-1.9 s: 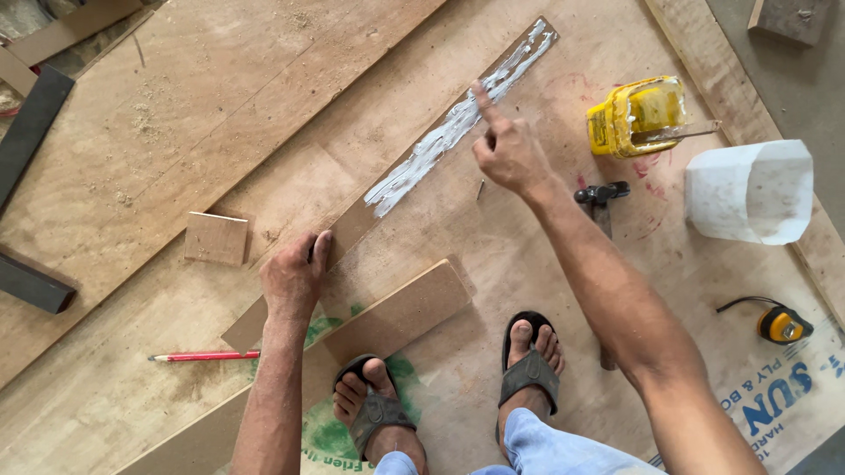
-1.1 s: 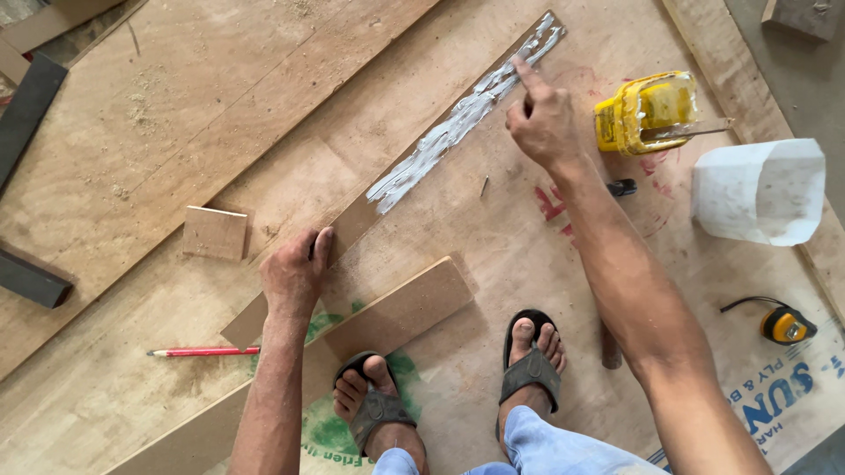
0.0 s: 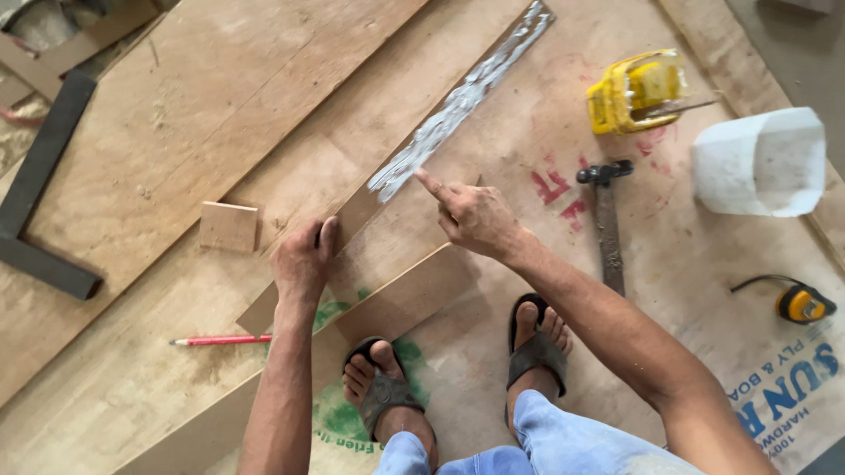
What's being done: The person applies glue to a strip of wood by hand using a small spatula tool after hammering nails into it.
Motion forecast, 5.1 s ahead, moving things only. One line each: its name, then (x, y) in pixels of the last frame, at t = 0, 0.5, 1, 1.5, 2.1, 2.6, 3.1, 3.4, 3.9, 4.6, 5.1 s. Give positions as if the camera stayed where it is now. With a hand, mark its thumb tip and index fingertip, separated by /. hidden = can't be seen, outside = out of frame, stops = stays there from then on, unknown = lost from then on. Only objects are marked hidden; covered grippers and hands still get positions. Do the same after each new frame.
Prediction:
long wood strip with nails and glue: (397, 169) (411, 176) (428, 162) stops
yellow plastic glue tub: (636, 92) (636, 92) (636, 92) (612, 106) (619, 128) (604, 119) (596, 109) (593, 103) (574, 109) (527, 107) (586, 135)
small flat metal spatula: (680, 106) (680, 106) (663, 119) (694, 127) (667, 106) (650, 99) (655, 92) (643, 108) (635, 113) (628, 131) (621, 152)
left hand: (333, 223)/(325, 234) (362, 230)/(336, 220) (574, 181)/(565, 85) (590, 149)/(583, 85) (578, 184)/(589, 90) (573, 174)/(574, 80) (563, 149)/(567, 73) (571, 143)/(564, 72) (559, 147)/(541, 79) (537, 125)/(502, 72) (574, 176)/(538, 122)
right hand: (444, 205)/(424, 163) (703, 108)/(737, 70) (668, 119)/(706, 82) (713, 160)/(748, 138) (678, 156)/(676, 109) (661, 147)/(656, 110) (675, 153)/(664, 111) (655, 156)/(653, 142) (643, 153)/(639, 131) (690, 175)/(686, 158) (671, 200)/(635, 189)

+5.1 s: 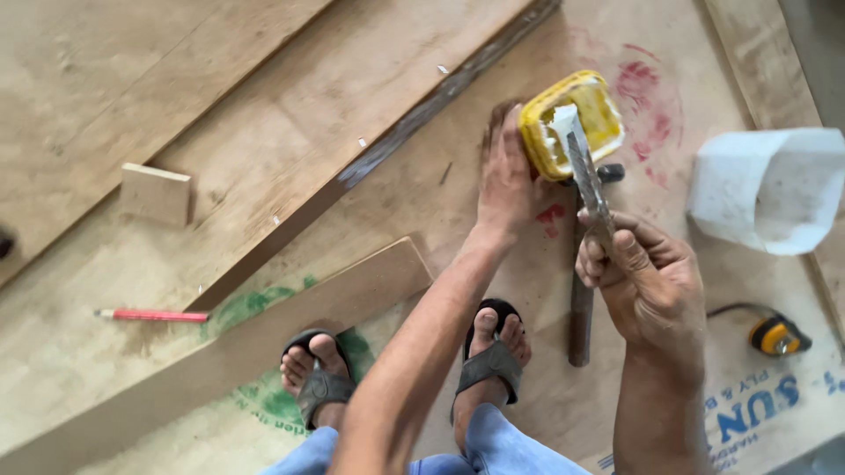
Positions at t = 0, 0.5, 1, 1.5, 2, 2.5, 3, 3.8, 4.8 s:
long wood strip with nails and glue: (379, 153) (401, 142) (380, 123) (381, 112) (382, 114) (382, 114) (397, 120) (388, 116) (386, 133)
small flat metal spatula: (584, 174) (410, 196) (393, 176) (368, 162) (366, 159) (351, 150) (355, 183) (370, 154) (659, 142)
left hand: (551, 171)/(511, 108) (289, 251)/(264, 240) (281, 198)/(280, 210) (285, 181)/(281, 196) (288, 182)/(282, 197) (290, 184)/(284, 195) (297, 180)/(294, 194) (280, 177)/(284, 189) (401, 205)/(381, 152)
right hand: (631, 238)/(598, 214) (453, 228)/(441, 224) (427, 209)/(419, 205) (402, 186)/(407, 178) (405, 178)/(404, 169) (382, 160)/(387, 154) (392, 192)/(392, 190) (411, 186)/(399, 167) (692, 178)/(713, 142)

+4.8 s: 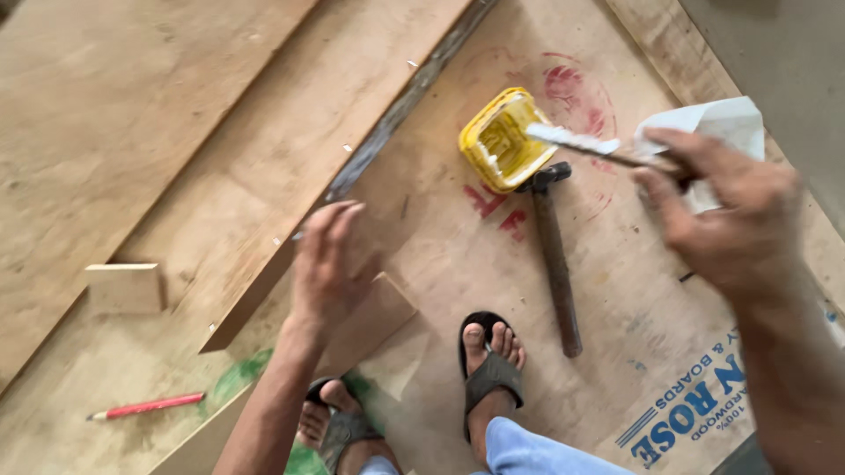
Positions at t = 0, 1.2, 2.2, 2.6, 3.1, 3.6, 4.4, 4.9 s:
yellow plastic glue tub: (507, 140) (496, 143) (517, 146) (462, 199) (347, 286) (312, 290) (316, 286) (320, 282)
small flat metal spatula: (601, 149) (521, 207) (632, 171) (598, 217) (449, 286) (377, 312) (359, 310) (375, 323)
left hand: (379, 247)/(350, 204) (500, 186)/(459, 132) (508, 204)/(475, 131) (439, 249)/(442, 164) (291, 285)/(343, 214) (244, 254)/(311, 220) (257, 235)/(315, 220) (255, 235)/(316, 218)
right hand: (636, 174)/(645, 142) (536, 235)/(535, 202) (702, 205)/(683, 193) (677, 204)/(670, 223) (513, 297)/(491, 277) (434, 343)/(405, 323) (403, 357)/(383, 330) (401, 359)/(371, 313)

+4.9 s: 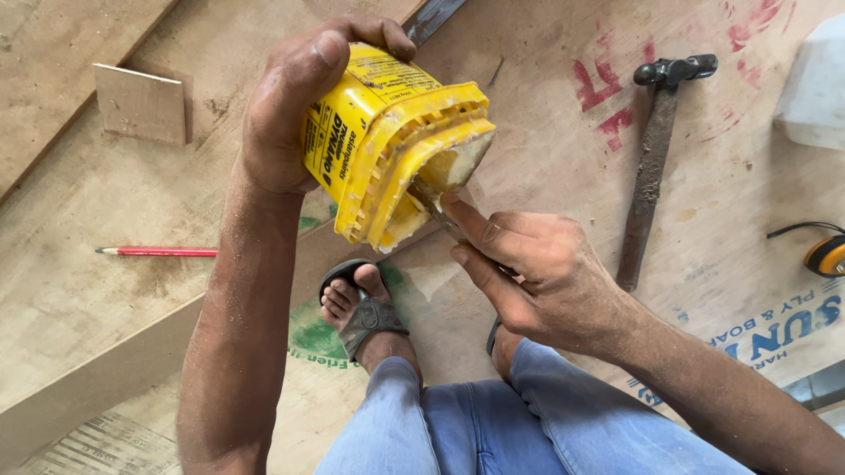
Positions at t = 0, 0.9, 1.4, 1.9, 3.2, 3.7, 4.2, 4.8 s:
yellow plastic glue tub: (395, 145) (299, 124) (305, 131) (299, 156) (253, 146) (276, 155) (302, 166) outside
small flat metal spatula: (442, 214) (521, 210) (485, 163) (444, 190) (428, 200) (428, 197) (440, 213) (510, 67)
left hand: (322, 50)/(397, 56) (180, 43)/(292, 14) (248, 34)/(337, 22) (268, 39)/(339, 60) (202, 24)/(295, 29) (209, 28)/(308, 28) (220, 38)/(330, 35) outside
right hand: (462, 262)/(443, 200) (611, 245)/(584, 200) (537, 212)/(520, 167) (485, 234)/(454, 195) (506, 265)/(462, 224) (485, 263)/(439, 202) (462, 264)/(432, 209) (622, 127)/(560, 100)

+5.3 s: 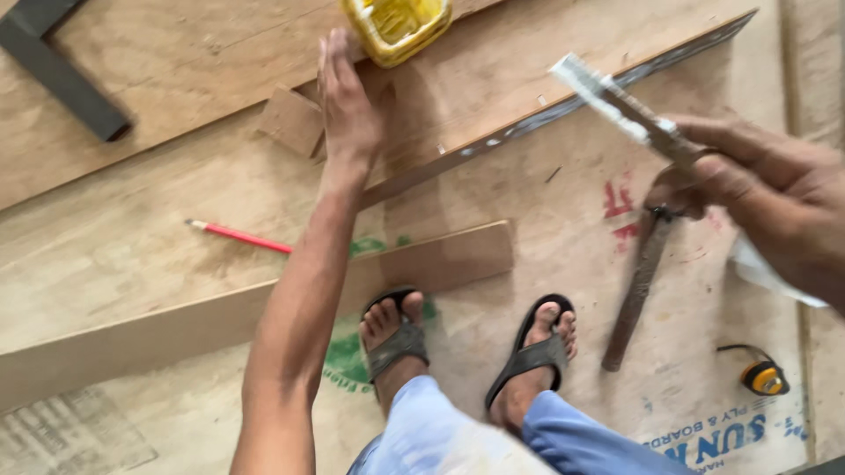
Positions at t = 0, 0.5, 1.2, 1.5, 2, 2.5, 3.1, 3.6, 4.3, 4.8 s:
long wood strip with nails and glue: (544, 117) (498, 126) (494, 121) (495, 121) (493, 121) (487, 127) (505, 125) stops
small flat metal spatula: (630, 115) (481, 148) (436, 169) (424, 191) (429, 162) (420, 107) (411, 46) (411, 46) hidden hidden
left hand: (387, 87)/(340, 37) (365, 194)/(351, 203) (366, 178)/(362, 205) (369, 177)/(363, 201) (366, 179)/(364, 192) stops
right hand: (700, 170)/(671, 139) (505, 192)/(493, 176) (445, 221)/(443, 192) (441, 250)/(432, 212) (463, 207)/(455, 191) (480, 37)/(491, 73) (451, 209)/(456, 155) (427, 222)/(451, 161) (463, 196)/(480, 144) (454, 198)/(490, 145)

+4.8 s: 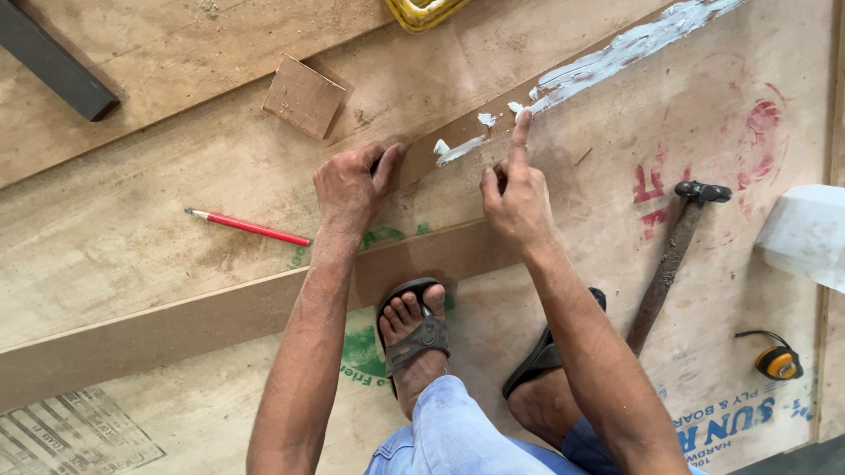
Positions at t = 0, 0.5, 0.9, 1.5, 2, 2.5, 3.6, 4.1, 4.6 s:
right hand: (491, 170)/(539, 111) (498, 161)/(519, 108) (496, 161)/(517, 101) (493, 157)/(520, 92) (436, 182)/(469, 124) (456, 185)/(458, 122) (465, 174)/(483, 110) (472, 170)/(485, 110) (468, 183)/(462, 122)

